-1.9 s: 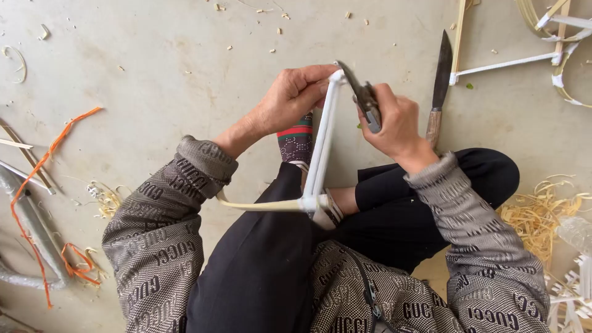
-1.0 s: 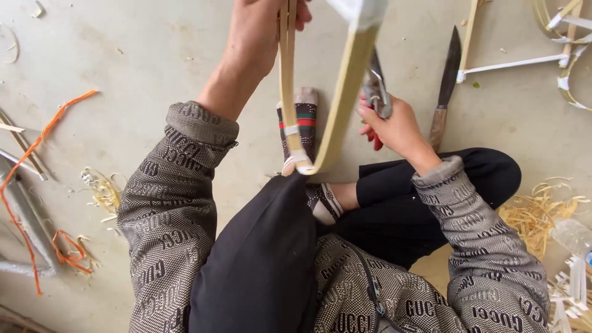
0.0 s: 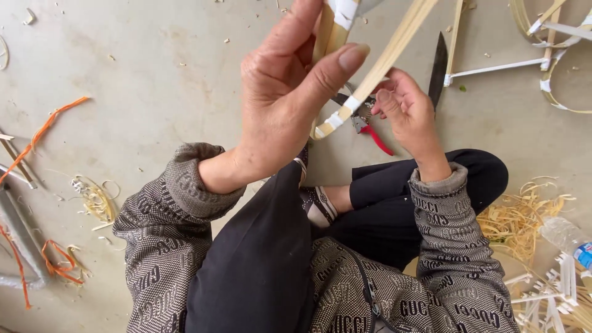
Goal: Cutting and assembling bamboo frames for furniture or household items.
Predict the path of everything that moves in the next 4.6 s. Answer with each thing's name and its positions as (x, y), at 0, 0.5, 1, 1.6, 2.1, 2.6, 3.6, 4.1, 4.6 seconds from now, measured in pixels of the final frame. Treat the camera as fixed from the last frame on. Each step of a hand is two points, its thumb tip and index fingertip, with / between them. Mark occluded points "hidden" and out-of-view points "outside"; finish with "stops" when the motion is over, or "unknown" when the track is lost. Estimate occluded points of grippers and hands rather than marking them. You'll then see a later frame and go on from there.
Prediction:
red-handled pruning shears: (361, 118) (361, 118) (361, 118) (361, 118) (361, 118) (361, 118) (361, 97) (384, 78) (322, 126)
U-shaped bamboo frame with white crossbar: hidden hidden hidden hidden (201, 41) (220, 24) (152, 46) (303, 64) (232, 44)
U-shaped bamboo frame with white crossbar: hidden hidden hidden hidden (194, 39) outside stops
U-shaped bamboo frame with white crossbar: hidden hidden hidden hidden (202, 13) outside stops
U-shaped bamboo frame with white crossbar: hidden hidden hidden hidden (207, 52) outside stops
U-shaped bamboo frame with white crossbar: hidden hidden hidden hidden (127, 80) (43, 72) stops
left hand: (350, 62)/outside (195, 5)/outside outside outside (187, 55)/(183, 27) (265, 8)/outside (43, 4)/outside (226, 115)/(202, 32) outside

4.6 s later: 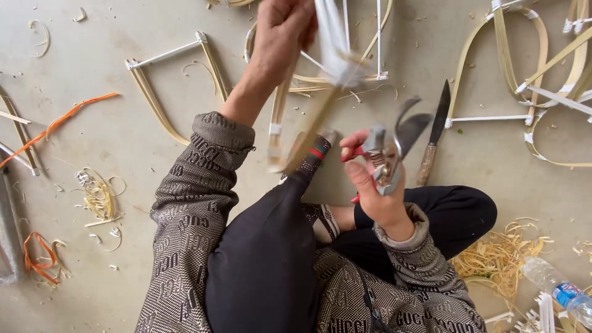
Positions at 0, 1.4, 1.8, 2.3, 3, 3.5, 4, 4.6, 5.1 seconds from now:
red-handled pruning shears: (387, 153) (430, 113) (427, 100) (423, 111) (430, 111) (379, 117) stops
U-shaped bamboo frame with white crossbar: (310, 83) (312, 110) (364, 149) (341, 127) (310, 151) (397, 93) (418, 115) (443, 104) (443, 117)
left hand: (313, 6)/(319, 13) (302, 34)/(312, 9) (361, 111)/(390, 73) (400, 61)/(416, 41) (355, 77)/(373, 59) (325, 22)/(345, 10) (391, 120)/(408, 53) (350, 53)/(373, 47) (370, 97)/(391, 77)
right hand: (353, 161)/(357, 143) (392, 129)/(404, 101) (380, 116)/(391, 97) (385, 118)/(395, 99) (402, 127)/(430, 95) (394, 135)/(407, 111) (420, 123)/(412, 116) (447, 167)/(446, 138) (427, 210)/(427, 176)

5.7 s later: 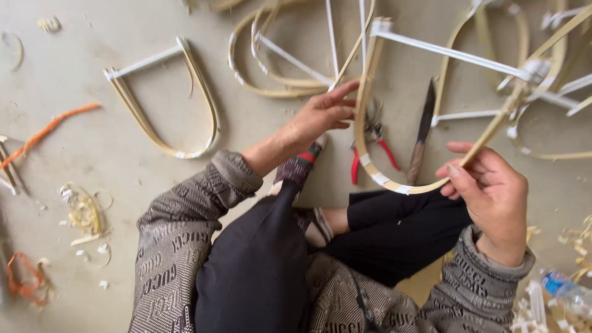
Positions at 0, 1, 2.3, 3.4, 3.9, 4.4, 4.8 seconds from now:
red-handled pruning shears: (372, 137) (372, 137) (549, 157) (379, 132) (356, 129) (405, 113) (398, 109)
U-shaped bamboo frame with white crossbar: (435, 106) (404, 0) (404, 0) (404, 0) hidden hidden hidden
U-shaped bamboo frame with white crossbar: (294, 42) (262, 21) (285, 181) (266, 201) (281, 175) (333, 76) (321, 154)
left hand: (346, 109)/(355, 79) outside (339, 107)/(358, 102) (335, 122)/(357, 102) (326, 119)/(343, 107) (322, 66)/(330, 26) (361, 111)/(383, 84)
right hand: (457, 166)/(458, 144) (329, 148)/(361, 110) (494, 125)/(520, 109) (372, 145)/(384, 95) (348, 135)/(359, 124) (375, 120)/(373, 110) (355, 119)/(361, 110)

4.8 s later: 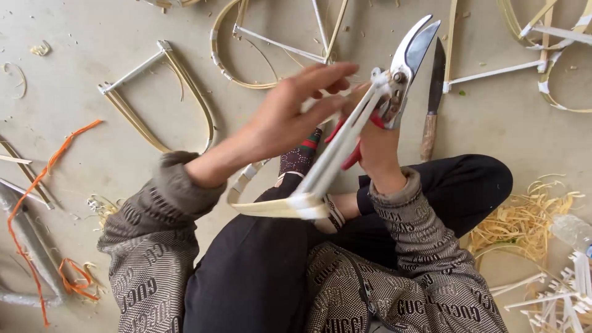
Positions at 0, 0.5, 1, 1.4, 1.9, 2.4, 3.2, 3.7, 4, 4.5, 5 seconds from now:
red-handled pruning shears: (393, 93) (510, 107) (379, 113) (368, 123) (348, 129) (362, 112) (322, 146) (322, 146) (322, 146) (386, 137) (412, 113)
U-shaped bamboo frame with white crossbar: (305, 162) (284, 178) (280, 181) (278, 172) (282, 170) (283, 157) (413, 64) hidden hidden hidden hidden
U-shaped bamboo frame with white crossbar: (291, 19) (291, 19) (291, 19) (291, 19) (291, 19) (291, 19) (291, 19) (291, 19) (299, 24) (272, 45) (279, 189)
left hand: (342, 109)/(363, 74) (345, 105)/(364, 89) (339, 104)/(354, 87) (334, 106)/(347, 95) (326, 122)/(340, 113) (321, 98)/(326, 80) (255, 10)/(269, 13) (249, 27)/(254, 21) (308, 38)/(308, 28) (288, 59)/(278, 33) (304, 85)/(325, 69)
right hand: (349, 108)/(356, 96) (446, 103)/(478, 70) (398, 118)/(405, 90) (365, 136)/(371, 98) (343, 139)/(349, 110) (348, 109)/(358, 106) (426, 91)/(424, 81) (404, 127)/(415, 95) (332, 173)/(345, 129) (371, 158)/(367, 142) (403, 109)/(424, 79)

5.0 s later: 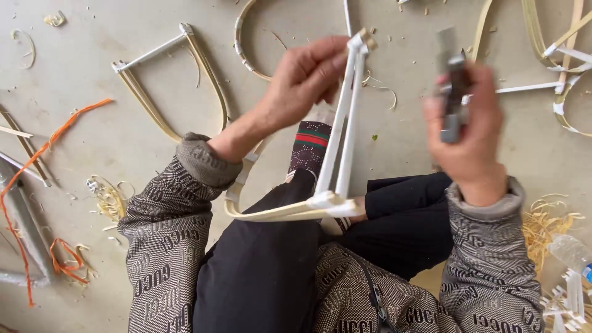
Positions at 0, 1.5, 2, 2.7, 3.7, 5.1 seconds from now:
red-handled pruning shears: (451, 93) (389, 112) (431, 89) (392, 103) (395, 97) (393, 108)
U-shaped bamboo frame with white crossbar: (301, 162) (297, 169) (351, 72) (313, 165) (275, 183) (300, 161)
left hand: (344, 57)/(364, 44) (360, 94)/(376, 86) (317, 38)/(321, 7) (365, 95)/(379, 87) (345, 160)/(341, 169) (354, 89)/(371, 70)
right hand: (434, 94)/(460, 65) (378, 118)/(388, 104) (398, 104)/(394, 88) (366, 125)/(390, 100) (360, 152)/(360, 169) (373, 137)/(407, 92)

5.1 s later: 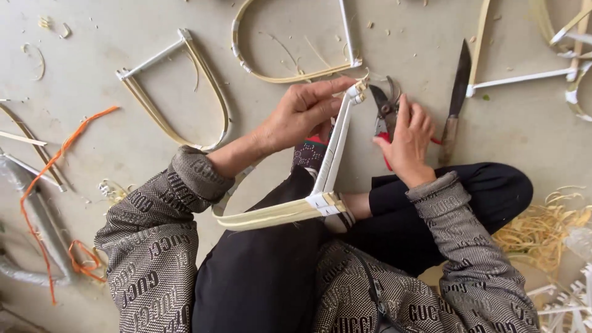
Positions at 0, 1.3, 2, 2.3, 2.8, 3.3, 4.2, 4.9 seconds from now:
red-handled pruning shears: (387, 116) (360, 118) (341, 149) stops
U-shaped bamboo frame with white crossbar: (291, 176) (283, 168) (349, 126) (396, 96) (381, 97) (514, 23) hidden hidden
U-shaped bamboo frame with white crossbar: (294, 37) (294, 37) (294, 37) (294, 37) (294, 37) (294, 37) (391, 78) (305, 116)
left hand: (340, 103)/(357, 83) (333, 112)/(350, 105) unknown
right hand: (373, 143)/(404, 96) (354, 126)/(361, 109) (355, 125)/(359, 92) (371, 109)/(370, 95) (389, 93)/(387, 85) (526, 31)/(524, 20) (394, 82)/(391, 77) (323, 192)/(327, 155)

